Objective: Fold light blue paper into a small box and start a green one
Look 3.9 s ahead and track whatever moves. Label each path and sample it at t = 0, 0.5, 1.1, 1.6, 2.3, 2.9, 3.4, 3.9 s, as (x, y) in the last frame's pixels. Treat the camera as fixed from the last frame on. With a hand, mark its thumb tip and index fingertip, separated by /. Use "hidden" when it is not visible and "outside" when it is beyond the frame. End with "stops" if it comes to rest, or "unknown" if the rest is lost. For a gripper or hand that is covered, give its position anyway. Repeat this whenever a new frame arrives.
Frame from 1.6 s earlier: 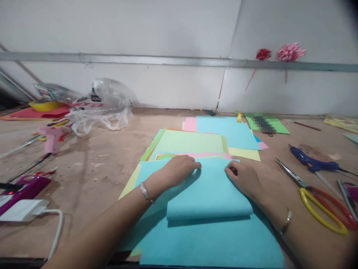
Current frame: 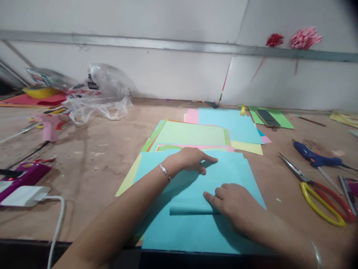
left hand: (204, 173)/(216, 160) (203, 173)/(215, 160) (204, 173)/(216, 160) (204, 172)/(216, 160) (204, 173)/(215, 160) (205, 173)/(216, 160) (204, 172)/(215, 161) (203, 172)/(208, 151)
right hand: (220, 203)/(208, 196) (216, 239)/(205, 234) (208, 235)/(205, 213) (242, 224)/(241, 207) (199, 238)/(194, 216) (174, 241)/(172, 213) (269, 218)/(265, 211) (228, 164)/(233, 164)

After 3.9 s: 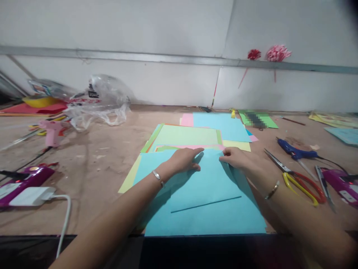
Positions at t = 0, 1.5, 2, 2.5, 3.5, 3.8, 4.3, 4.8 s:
light blue folding paper: (206, 181) (205, 165) (197, 165) (196, 175) (206, 196) (203, 191) (204, 193) (203, 194)
left hand: (198, 168)/(202, 150) (174, 174)/(169, 181) (176, 170)/(166, 157) (165, 179)/(164, 178) (185, 201)/(183, 212) (181, 197)/(175, 209) unknown
right hand: (220, 159)/(224, 159) (235, 150)/(240, 155) (186, 179)/(183, 178) (232, 192)/(218, 193) (231, 196)/(226, 198) (232, 189)/(231, 197) (234, 191)/(231, 197) (231, 195)/(236, 208)

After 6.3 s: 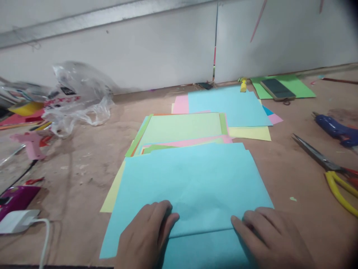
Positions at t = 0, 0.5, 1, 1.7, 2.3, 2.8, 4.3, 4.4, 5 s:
light blue folding paper: (200, 211) (208, 212) (207, 215) (205, 216) (199, 215) (183, 218) (210, 262) (213, 263) (214, 238)
left hand: (173, 213)/(167, 212) (161, 219)/(184, 202) (164, 216)/(183, 200) (166, 212)/(184, 201) outside/(194, 233) (131, 268)/(142, 254) (162, 263)/(178, 249) (164, 257)/(177, 248) (167, 245)/(172, 236)
right hand: (245, 222)/(236, 223) (281, 252)/(256, 233) (190, 257)/(196, 220) (230, 261)/(223, 231) (232, 248)/(223, 229) (233, 245)/(221, 228) (230, 238)/(219, 237) (228, 239)/(219, 236) (238, 231)/(235, 240)

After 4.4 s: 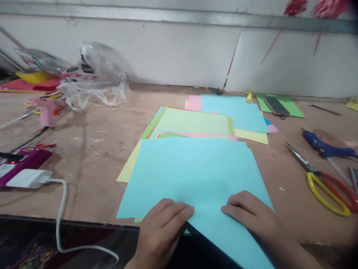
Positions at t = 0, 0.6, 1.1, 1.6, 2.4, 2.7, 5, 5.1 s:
light blue folding paper: (221, 223) (222, 205) (216, 183) (217, 181) (216, 187) (215, 186) (219, 189) (219, 189)
left hand: (181, 215)/(193, 209) (185, 206)/(188, 201) (186, 199)/(182, 205) (196, 214)/(200, 206) (175, 218)/(187, 212) (169, 231)/(183, 219) unknown
right hand: (232, 208)/(223, 209) (241, 203)/(237, 210) (233, 198)/(243, 210) (216, 217)/(203, 204) (248, 222)/(232, 208) (250, 225)/(233, 208) (353, 182)/(356, 194) (348, 179)/outside

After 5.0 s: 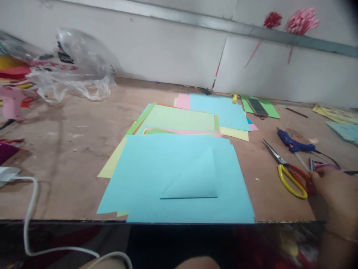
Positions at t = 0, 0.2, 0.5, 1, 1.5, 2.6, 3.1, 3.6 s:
light blue folding paper: (198, 180) (198, 180) (198, 180) (198, 180) (203, 178) (186, 143) stops
silver and black craft knife: (312, 166) (312, 164) (306, 166) (293, 171) (269, 179) (254, 151) (236, 132) hidden

